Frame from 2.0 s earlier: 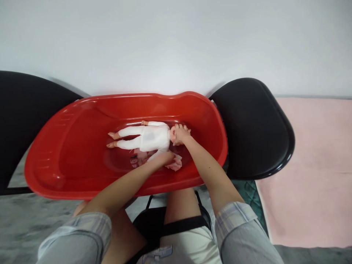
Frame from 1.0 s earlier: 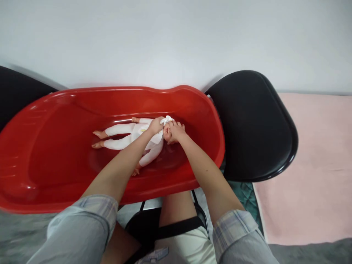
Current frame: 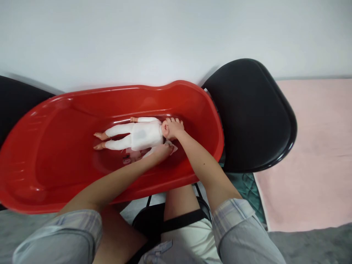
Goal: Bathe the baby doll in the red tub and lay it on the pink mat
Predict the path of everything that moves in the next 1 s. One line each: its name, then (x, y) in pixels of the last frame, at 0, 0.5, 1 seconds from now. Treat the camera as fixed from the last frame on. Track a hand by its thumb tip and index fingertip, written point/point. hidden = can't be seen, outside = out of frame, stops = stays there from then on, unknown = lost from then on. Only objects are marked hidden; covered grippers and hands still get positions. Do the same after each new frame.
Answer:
small pale pink washcloth: (170, 148) (149, 167) (153, 130)
left hand: (169, 149)/(172, 150) (159, 164)/(163, 165) (157, 122)/(158, 118)

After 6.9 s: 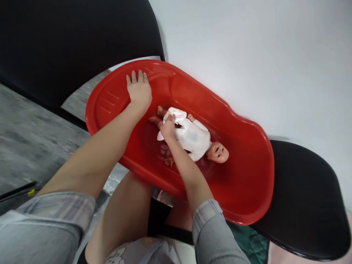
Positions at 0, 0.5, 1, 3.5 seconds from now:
small pale pink washcloth: (171, 120) (162, 131) (152, 144) (158, 110)

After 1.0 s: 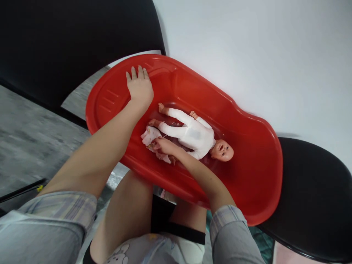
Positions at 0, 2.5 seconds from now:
small pale pink washcloth: (154, 142) (160, 107)
right hand: (156, 146)/(153, 145) (165, 107)/(163, 107)

